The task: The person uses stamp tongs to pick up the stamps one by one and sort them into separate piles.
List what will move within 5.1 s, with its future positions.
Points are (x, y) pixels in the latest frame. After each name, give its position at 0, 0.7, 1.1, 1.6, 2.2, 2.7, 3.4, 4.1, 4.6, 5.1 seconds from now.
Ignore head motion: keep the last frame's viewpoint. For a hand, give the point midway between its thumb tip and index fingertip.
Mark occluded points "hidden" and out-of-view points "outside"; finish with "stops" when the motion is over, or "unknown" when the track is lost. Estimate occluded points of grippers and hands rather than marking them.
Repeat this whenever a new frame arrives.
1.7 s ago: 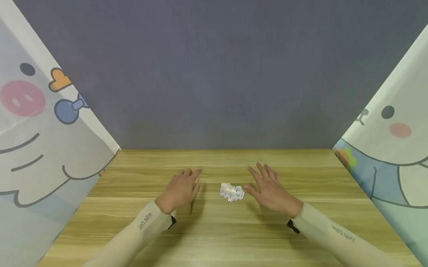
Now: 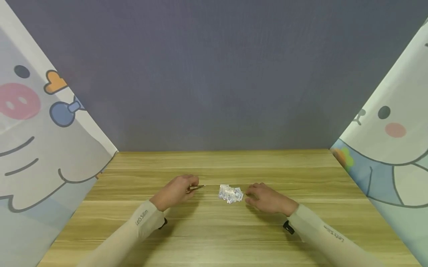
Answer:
metal stamp tongs: (191, 189) (198, 181) (205, 179) (211, 177) (214, 177) (216, 177) (218, 175) stops
left hand: (193, 194) (199, 185) (207, 184) (213, 181) (218, 180) (219, 179) (218, 175) (218, 176) (221, 178) (222, 177)
right hand: (246, 200) (247, 200) (239, 196) (233, 200) (232, 203) stops

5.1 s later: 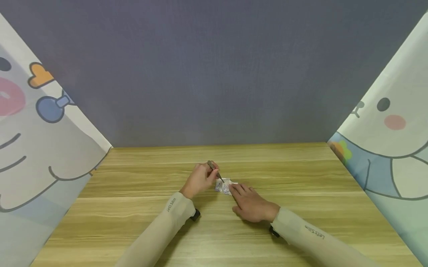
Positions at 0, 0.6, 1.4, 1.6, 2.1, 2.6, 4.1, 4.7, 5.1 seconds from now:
metal stamp tongs: (216, 171) (206, 166) (173, 162) (166, 160) (166, 162) (169, 158) (213, 165) (215, 166) (217, 166)
small white postage stamp: (220, 185) (217, 182) (186, 175) (179, 175) stops
left hand: (218, 173) (208, 168) (173, 162) (166, 162) (165, 163) (167, 158) (214, 166) (216, 167) (217, 167)

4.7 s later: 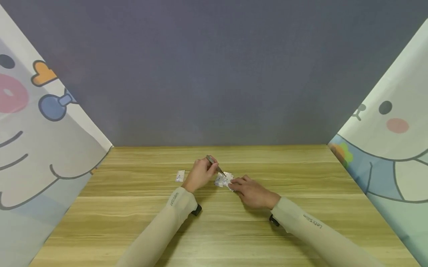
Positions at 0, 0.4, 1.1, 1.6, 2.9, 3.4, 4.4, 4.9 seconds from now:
metal stamp tongs: (216, 166) (218, 166) (218, 165) (219, 167) (178, 162) (167, 163) (204, 162) (210, 162)
small white postage stamp: hidden hidden (227, 178) (228, 180) (190, 174) (180, 176) stops
left hand: (217, 167) (219, 167) (220, 167) (222, 169) (179, 163) (165, 163) (205, 162) (210, 161)

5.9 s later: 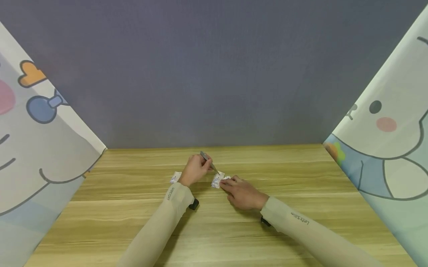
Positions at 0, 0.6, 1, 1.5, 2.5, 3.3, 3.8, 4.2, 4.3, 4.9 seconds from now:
metal stamp tongs: (210, 163) (211, 163) (209, 160) (199, 158) (165, 161) (176, 161) (186, 162) (189, 161) (190, 162) (195, 162)
small white postage stamp: (219, 179) (218, 178) (215, 176) (209, 172) (176, 177) stops
left hand: (211, 163) (213, 163) (210, 159) (200, 159) (165, 162) (176, 162) (187, 163) (190, 163) (191, 163) (195, 164)

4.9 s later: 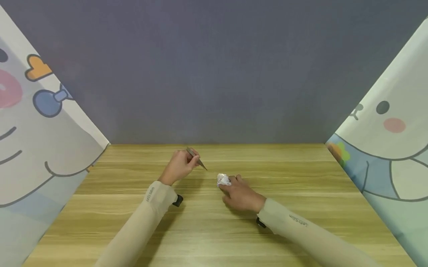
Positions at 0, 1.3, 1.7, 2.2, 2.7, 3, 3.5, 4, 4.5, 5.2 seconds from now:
metal stamp tongs: (197, 159) (214, 164) (215, 164) (218, 165) (219, 164) (217, 161) (214, 159) (225, 159) (241, 159) (242, 156)
white stamp with dark print: hidden hidden hidden hidden (228, 175) (227, 174) (226, 172) (235, 172) (250, 173) (256, 173)
left hand: (198, 161) (215, 163) (215, 163) (219, 165) (221, 164) (219, 162) (217, 159) (227, 159) (244, 159) (243, 156)
right hand: (220, 194) (232, 189) (232, 190) (232, 190) (235, 189) (236, 190) (236, 185) (255, 176) (267, 173) (270, 173)

